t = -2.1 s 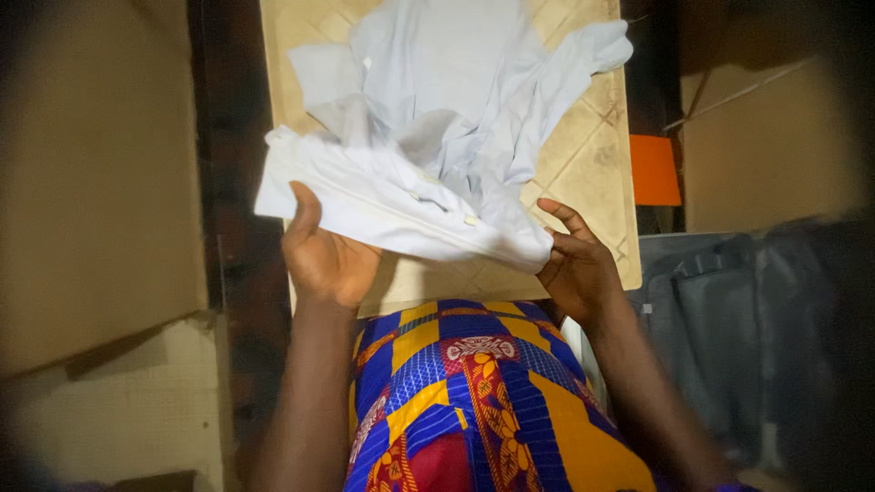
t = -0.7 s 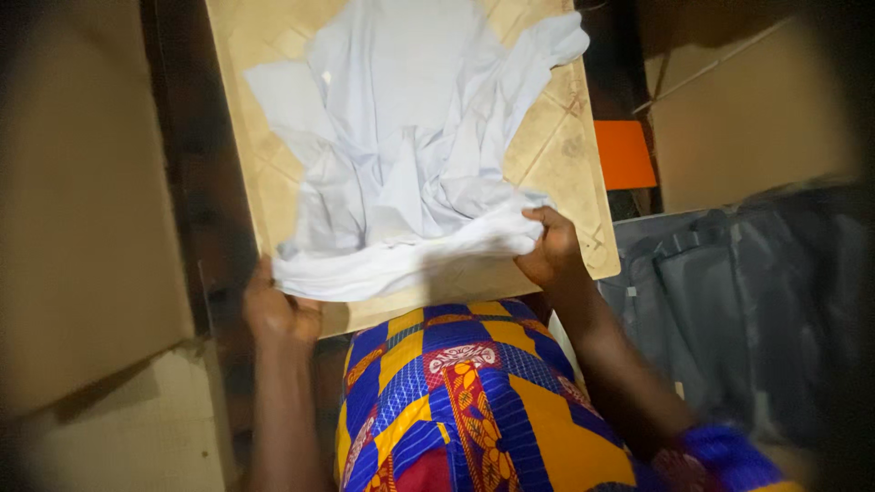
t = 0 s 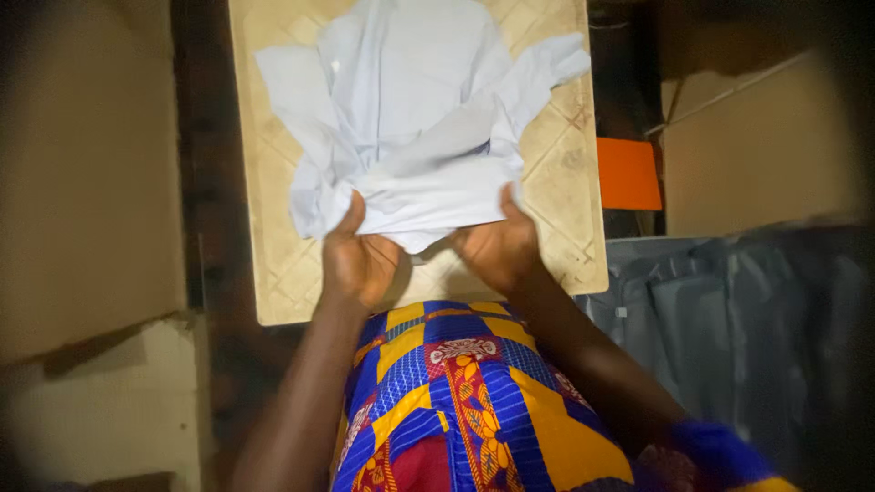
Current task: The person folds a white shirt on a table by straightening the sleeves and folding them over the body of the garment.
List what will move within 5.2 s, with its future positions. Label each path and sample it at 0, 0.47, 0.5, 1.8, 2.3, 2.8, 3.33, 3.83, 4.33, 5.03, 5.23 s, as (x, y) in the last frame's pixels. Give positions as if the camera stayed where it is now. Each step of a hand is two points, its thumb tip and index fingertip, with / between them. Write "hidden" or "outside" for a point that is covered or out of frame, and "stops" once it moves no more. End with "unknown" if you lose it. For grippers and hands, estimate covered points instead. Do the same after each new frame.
white shirt: (410, 126) (408, 152) (410, 151) (397, 153) (381, 143) (359, 125) (387, 115) (410, 51) outside (394, 61) (397, 63)
left hand: (359, 194)/(393, 178) (303, 243)/(338, 214) (298, 245)/(334, 216) (304, 251)/(318, 247) (309, 219)/(313, 230) (319, 200)/(320, 174) (347, 204)/(347, 194) (300, 42)/(285, 8) outside (378, 207)/(375, 188) (394, 210)/(384, 192)
right hand: (509, 186)/(466, 173) (538, 187)/(508, 182) (529, 192)/(503, 190) (527, 236)/(525, 249) (356, 233)/(352, 221) (356, 206)/(350, 184) (404, 227)/(418, 208) (526, 6)/outside unknown

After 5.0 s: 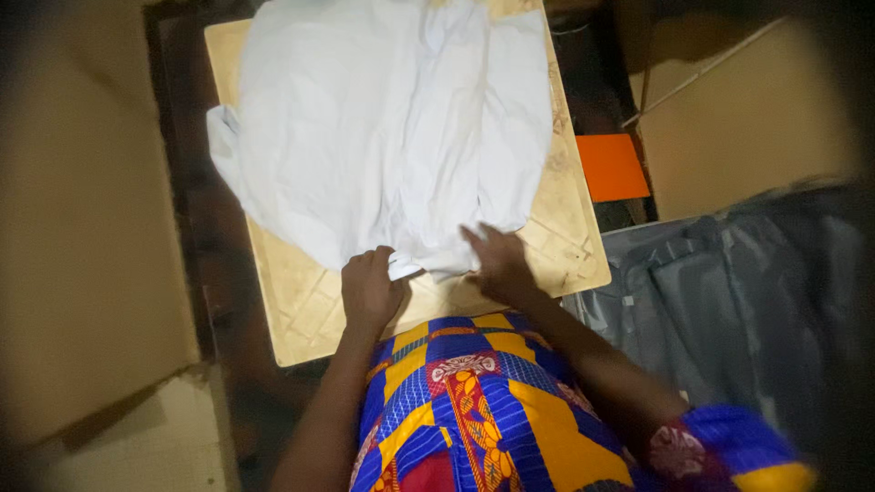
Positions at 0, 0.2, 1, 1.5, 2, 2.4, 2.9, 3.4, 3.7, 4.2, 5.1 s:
white shirt: (394, 130) (397, 132) (391, 127) (395, 134) (389, 139) (392, 139) (388, 144) (382, 142) (391, 148) (393, 150) (384, 146)
left hand: (398, 273)/(392, 255) (413, 274)/(401, 257) (429, 242)/(418, 220) (434, 249)/(416, 230) (422, 243)/(409, 224) (438, 249)/(426, 229) (435, 247)/(427, 236) (446, 241)/(428, 230) (441, 241)/(422, 234) (437, 242)/(419, 220) (440, 240)/(430, 229)
right hand: (464, 272)/(470, 228) (433, 293)/(445, 241) (449, 231)/(452, 212) (441, 246)/(445, 225) (437, 251)/(444, 230) (444, 240)/(452, 223) (455, 241)/(461, 222) (460, 232)/(461, 215) (455, 239)/(456, 224) (447, 246)/(458, 228) (462, 222)/(469, 205)

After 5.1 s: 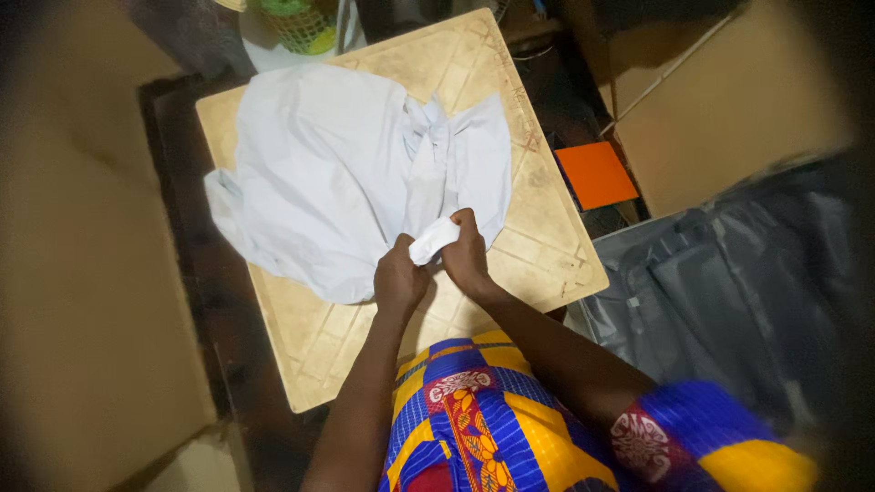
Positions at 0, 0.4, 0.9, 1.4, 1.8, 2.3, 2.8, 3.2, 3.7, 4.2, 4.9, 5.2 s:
left hand: (425, 259)/(413, 249) (401, 245)/(397, 248) (403, 257)/(392, 245) (405, 264)/(396, 258) (390, 250)/(384, 256) (400, 257)/(397, 237) (406, 258)/(398, 248) (389, 247)/(376, 247) (406, 250)/(395, 250) (411, 248)/(402, 246) (394, 244)/(392, 246) (427, 250)/(411, 244)
right hand: (444, 239)/(449, 221) (425, 262)/(435, 244) (434, 250)/(436, 237) (439, 248)/(436, 237) (417, 262)/(420, 249) (429, 237)/(427, 224) (439, 245)/(441, 231) (418, 258)/(425, 246) (430, 238)/(431, 228) (440, 241)/(445, 231) (424, 253)/(427, 240) (441, 228)/(441, 217)

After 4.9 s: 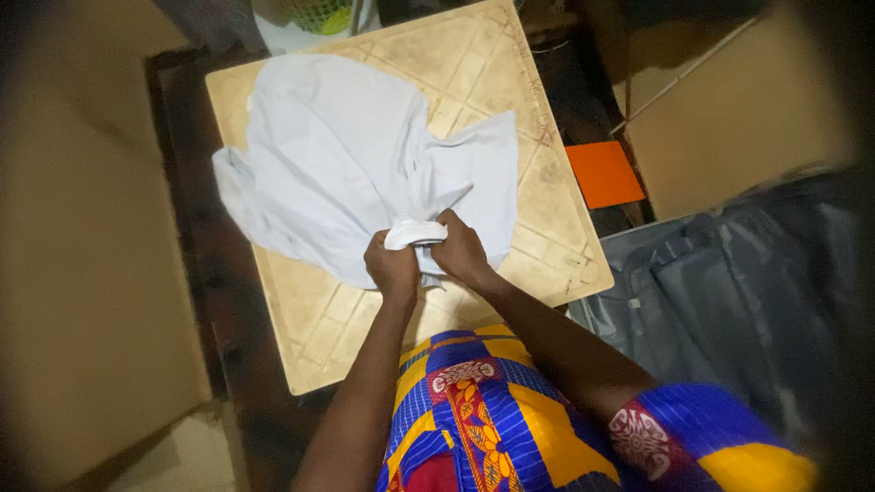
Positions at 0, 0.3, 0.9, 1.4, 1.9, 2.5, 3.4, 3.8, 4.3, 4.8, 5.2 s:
left hand: (403, 231)/(400, 232) (436, 239)/(420, 232) (404, 228)/(386, 221) (417, 239)/(413, 231) (413, 242)/(408, 230) (408, 230)/(403, 222) (414, 234)/(423, 235) (398, 230)/(402, 228) (402, 223)/(407, 224) (440, 242)/(437, 236) (399, 238)/(393, 230)
right hand: (432, 242)/(436, 228) (451, 217)/(452, 205) (426, 244)/(427, 230) (447, 223)/(446, 211) (453, 222)/(449, 215) (438, 241)/(438, 226) (447, 235)/(444, 226) (440, 225)/(426, 211) (442, 229)/(440, 219) (459, 220)/(458, 209) (429, 245)/(430, 229)

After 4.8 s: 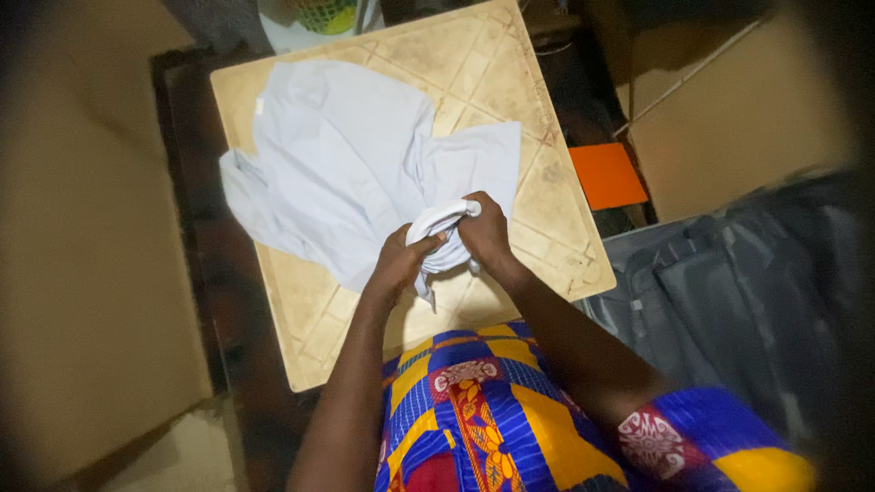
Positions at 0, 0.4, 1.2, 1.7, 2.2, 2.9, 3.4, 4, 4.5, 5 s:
white shirt: (366, 175) (367, 167) (359, 163) (365, 173) (366, 170) (365, 174) (367, 185) (363, 193) (359, 200) (332, 214)
left hand: (440, 236)/(437, 230) (399, 230)/(393, 222) (408, 217)/(411, 214) (400, 212)/(424, 196) (357, 203)/(395, 201) (358, 210)/(394, 210) (353, 216)/(373, 216) (309, 218)/(317, 222) (235, 228)/(250, 232) (174, 244)/(192, 249)
right hand: (460, 214)/(459, 203) (429, 238)/(431, 222) (441, 215)/(422, 200) (441, 212)/(434, 194) (430, 229)/(426, 202) (450, 217)/(442, 203) (448, 227)/(458, 210) (526, 159)/(516, 160) (581, 133)/(578, 134) (680, 115)/(677, 116)

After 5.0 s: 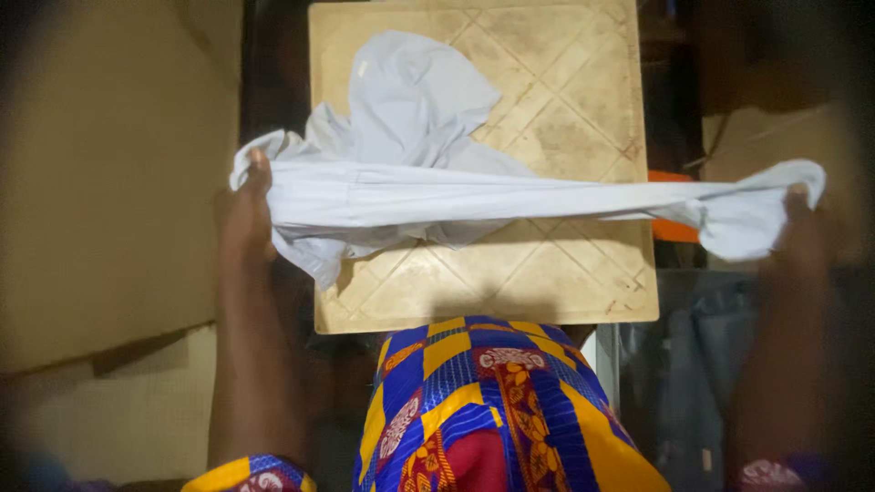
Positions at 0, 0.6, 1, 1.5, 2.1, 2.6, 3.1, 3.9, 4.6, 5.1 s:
white shirt: (399, 175) (405, 161) (371, 70) (397, 160) (394, 159) (389, 151) (385, 142) (378, 161) (373, 167) (362, 168)
left hand: (259, 155)/(269, 166) (253, 123)/(248, 150) outside (273, 196)/(273, 203) (355, 248)/(358, 259) (353, 231)/(359, 239) (346, 219)/(349, 228) (416, 207)/(413, 201) (427, 149)/(397, 115) (408, 129)/(384, 112)
right hand: (792, 182)/(786, 183) (770, 192)/(768, 183) (864, 147)/(868, 142) (666, 231)/(671, 223) (593, 277)/(592, 284) (609, 249)/(599, 267) (605, 255)/(606, 257) (587, 243)/(586, 234) (577, 260)/(576, 249) (577, 259)/(581, 237)

